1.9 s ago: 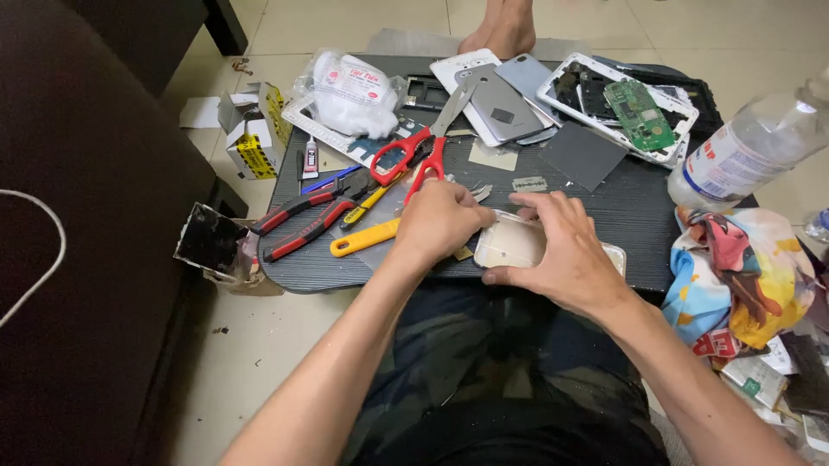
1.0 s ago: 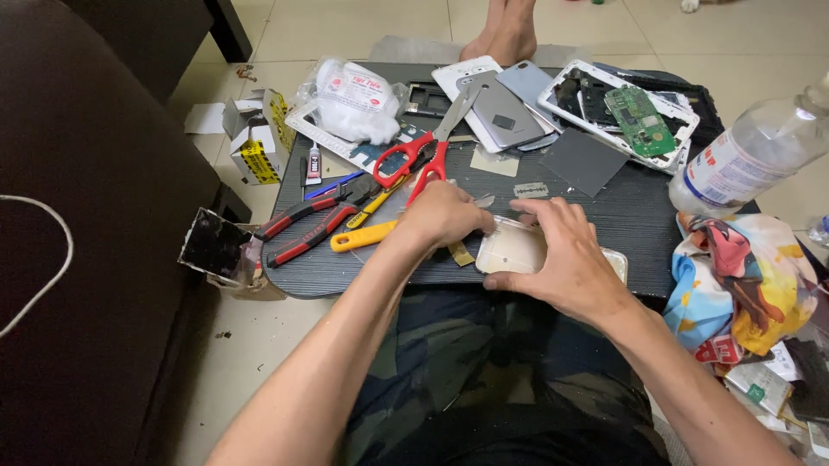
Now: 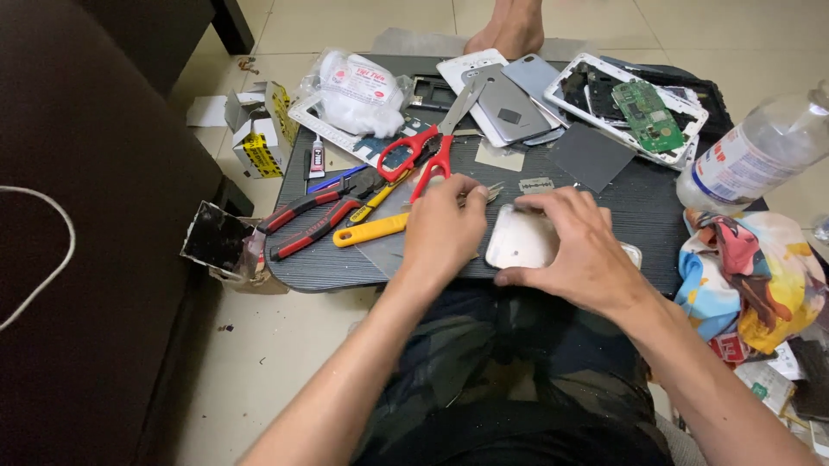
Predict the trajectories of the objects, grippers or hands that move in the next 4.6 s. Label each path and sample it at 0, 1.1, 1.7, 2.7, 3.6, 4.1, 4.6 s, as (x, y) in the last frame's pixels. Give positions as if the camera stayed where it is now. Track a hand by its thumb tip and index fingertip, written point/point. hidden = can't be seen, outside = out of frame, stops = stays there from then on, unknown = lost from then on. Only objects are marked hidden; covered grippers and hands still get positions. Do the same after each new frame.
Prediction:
white-gold phone back cover: (551, 247) (561, 173) (601, 174) (605, 176) (596, 176) (593, 177) (626, 179)
dark metal tweezers: (490, 190) hidden (496, 194) (507, 197) (498, 211) (478, 192) (458, 173)
left hand: (479, 192)/(482, 192) (485, 184)/(474, 172) (525, 231)/(512, 213) (491, 210)/(492, 202) (500, 212)/(496, 210) (505, 219)/(500, 222) (454, 181)/(451, 170)
right hand: (492, 281)/(517, 200) (579, 207)/(576, 217) (601, 184)/(608, 176) (599, 191)/(613, 172) (594, 190)/(605, 169) (589, 190)/(598, 168) (621, 190)/(654, 171)

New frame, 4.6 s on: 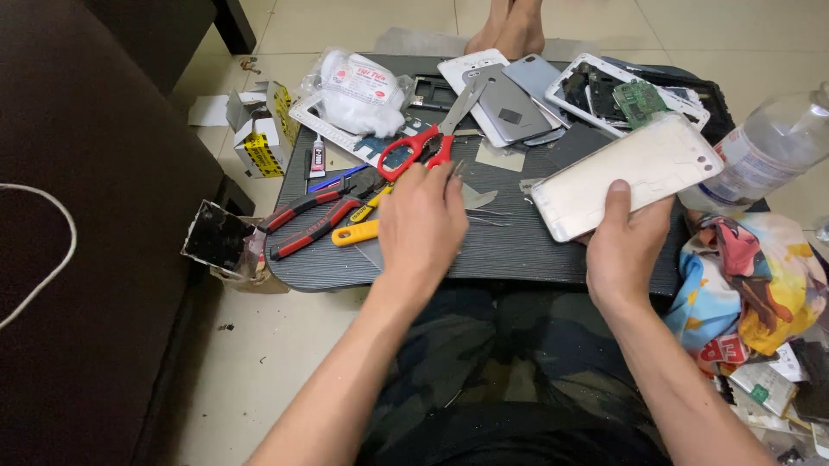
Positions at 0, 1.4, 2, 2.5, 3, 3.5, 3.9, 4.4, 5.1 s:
white-gold phone back cover: (624, 177) (596, 179) (592, 175) (593, 175) (593, 176) stops
dark metal tweezers: (457, 171) (472, 188) stops
silver metal tweezers: (477, 215) (499, 216) (497, 216) (499, 218) (498, 217) stops
left hand: (454, 179)/(450, 168) (492, 225)/(487, 222) (490, 218)/(481, 224) (491, 224)/(483, 222) (492, 224)/(483, 223) (490, 222)/(482, 222) (488, 219)/(481, 220) (496, 219)/(488, 223) (489, 218)/(495, 208)
right hand: (620, 189)/(652, 170) (593, 189)/(608, 169) (586, 187)/(602, 170) stops

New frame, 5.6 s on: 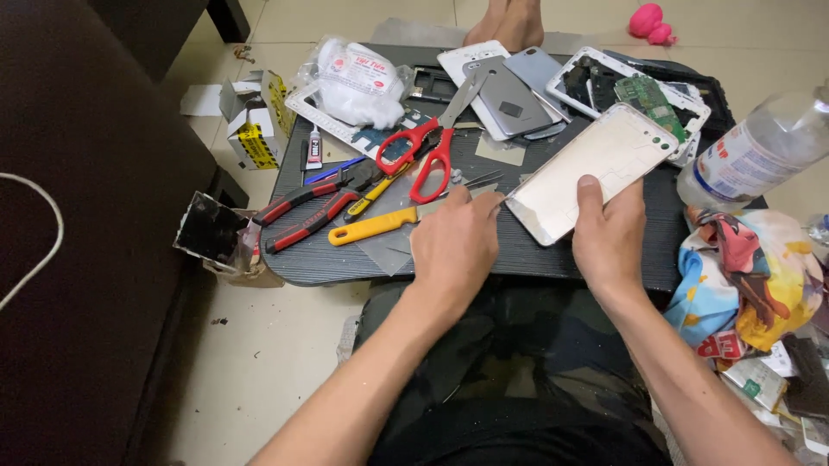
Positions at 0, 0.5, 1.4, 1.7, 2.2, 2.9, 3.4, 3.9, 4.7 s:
silver metal tweezers: (497, 207) (506, 204) hidden hidden hidden hidden (504, 216) (508, 225) (501, 211)
left hand: (491, 209)/(498, 202) (494, 216)/(503, 204) (479, 211)/(483, 201) (485, 199)/(486, 192) (491, 202)/(496, 202) (479, 201)/(488, 204) (495, 217)/(494, 222) (502, 228)/(500, 225) (491, 215)/(489, 210)

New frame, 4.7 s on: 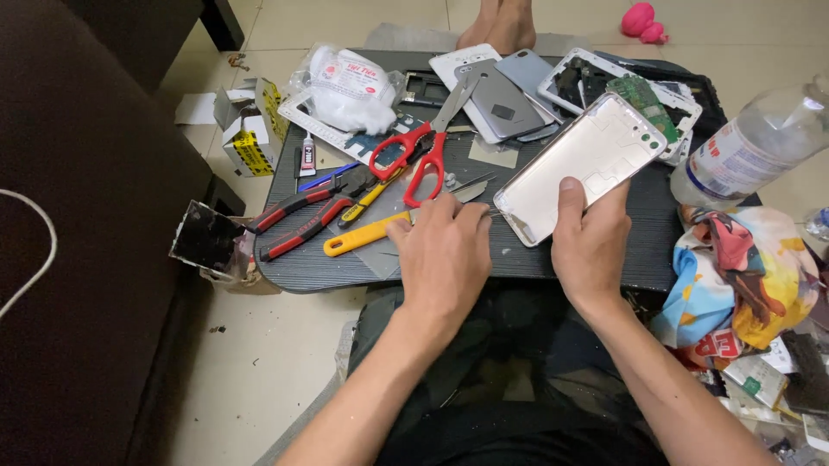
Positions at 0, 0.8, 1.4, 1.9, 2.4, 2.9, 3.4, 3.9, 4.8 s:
white-gold phone back cover: (580, 170) (587, 172) (614, 173) (606, 174) (584, 175) (595, 177) (585, 181) stops
silver metal tweezers: (492, 214) (452, 187) (424, 169) (416, 203) stops
small yellow sandpaper piece: hidden hidden (450, 242) (452, 238) (453, 234) (481, 228) (509, 222) (508, 216) hidden
left hand: (483, 218)/(480, 213) (449, 195)/(454, 173) (419, 181)/(419, 168) (457, 281)/(461, 276) (447, 229)/(443, 220) (457, 238)/(443, 219) (506, 226)/(504, 216) (499, 217)/(497, 216) (508, 206)/(500, 218)
right hand: (572, 180)/(591, 170) (583, 185)/(606, 170) (581, 181)/(615, 169) (579, 190)/(600, 172) (560, 203)/(589, 174) (579, 193)/(604, 165) (562, 201)/(589, 164) (562, 200)/(595, 164) (559, 201)/(588, 173)

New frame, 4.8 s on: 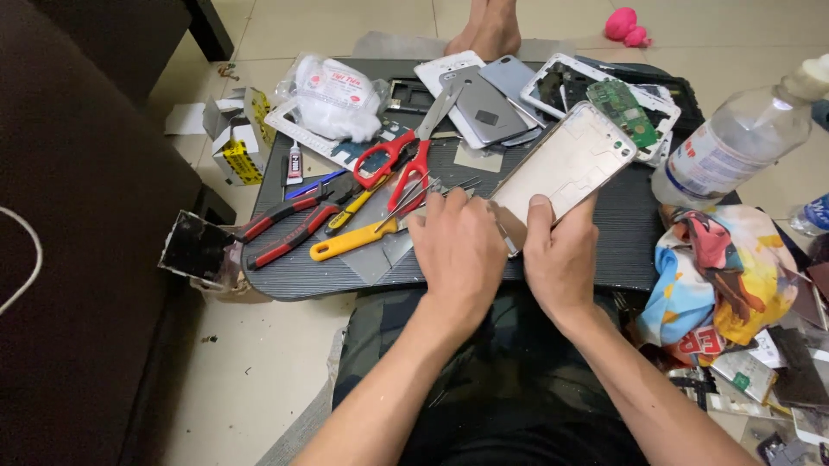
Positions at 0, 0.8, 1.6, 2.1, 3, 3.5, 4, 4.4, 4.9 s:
white-gold phone back cover: (562, 179) (561, 177) (561, 175) (563, 178) (548, 184) (559, 178) (518, 198) (499, 208) (493, 224)
left hand: (490, 209)/(483, 222) (481, 208)/(477, 217) (496, 225)/(484, 229) (500, 225)/(494, 230) (515, 241)/(514, 220) (540, 269)/(518, 225) (533, 246)/(504, 212) (531, 247)/(499, 211) (514, 223)/(502, 202)
right hand: (539, 205)/(566, 176) (539, 204)/(564, 174) (538, 202)/(565, 171) (542, 204)/(572, 170) (553, 185)/(542, 202) (533, 220)/(557, 177) (534, 206)/(546, 175) (525, 215)/(528, 183) (519, 222)/(519, 196)

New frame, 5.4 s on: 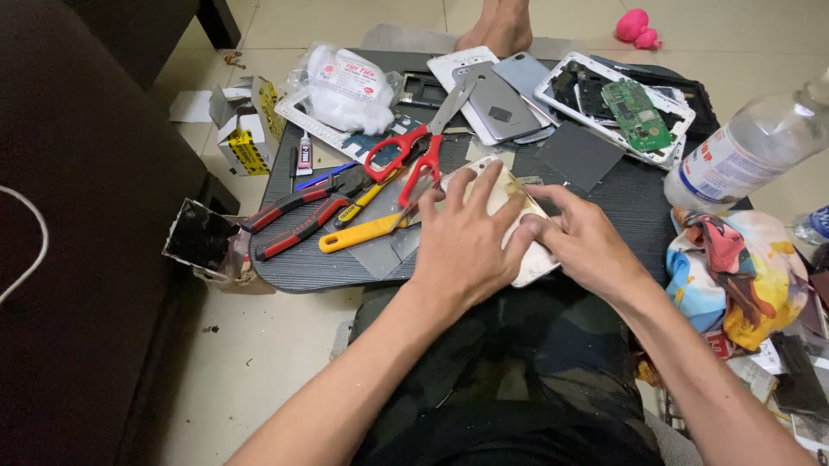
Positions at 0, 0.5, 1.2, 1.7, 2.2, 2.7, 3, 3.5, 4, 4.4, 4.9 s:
white-gold phone back cover: (505, 220) (505, 219) (503, 221) (502, 218) (503, 218) (499, 219) (497, 221) (500, 221) (497, 215) (499, 213) (556, 210)
small yellow sandpaper piece: (514, 192) (512, 191) (513, 196) (509, 202) (505, 196) (505, 198) (494, 200) (474, 189) (466, 188) (471, 184) (547, 231)
left hand: (535, 221)/(520, 199) (535, 215)/(521, 196) (534, 221)/(520, 206) (525, 225)/(511, 204) (510, 207)/(502, 196) (525, 216)/(511, 203) (517, 220)/(506, 205) (501, 208)/(473, 186) (504, 210)/(459, 184) (521, 208)/(462, 182) (539, 250)/(542, 226)
right hand: (534, 222)/(532, 192) (537, 218)/(528, 190) (534, 222)/(526, 193) (527, 221)/(526, 189) (530, 221)/(525, 191) (527, 217)/(521, 191) (521, 220)/(512, 194) (527, 222)/(523, 195) (527, 220)/(533, 204) (529, 217)/(536, 205) (584, 214)/(586, 196)

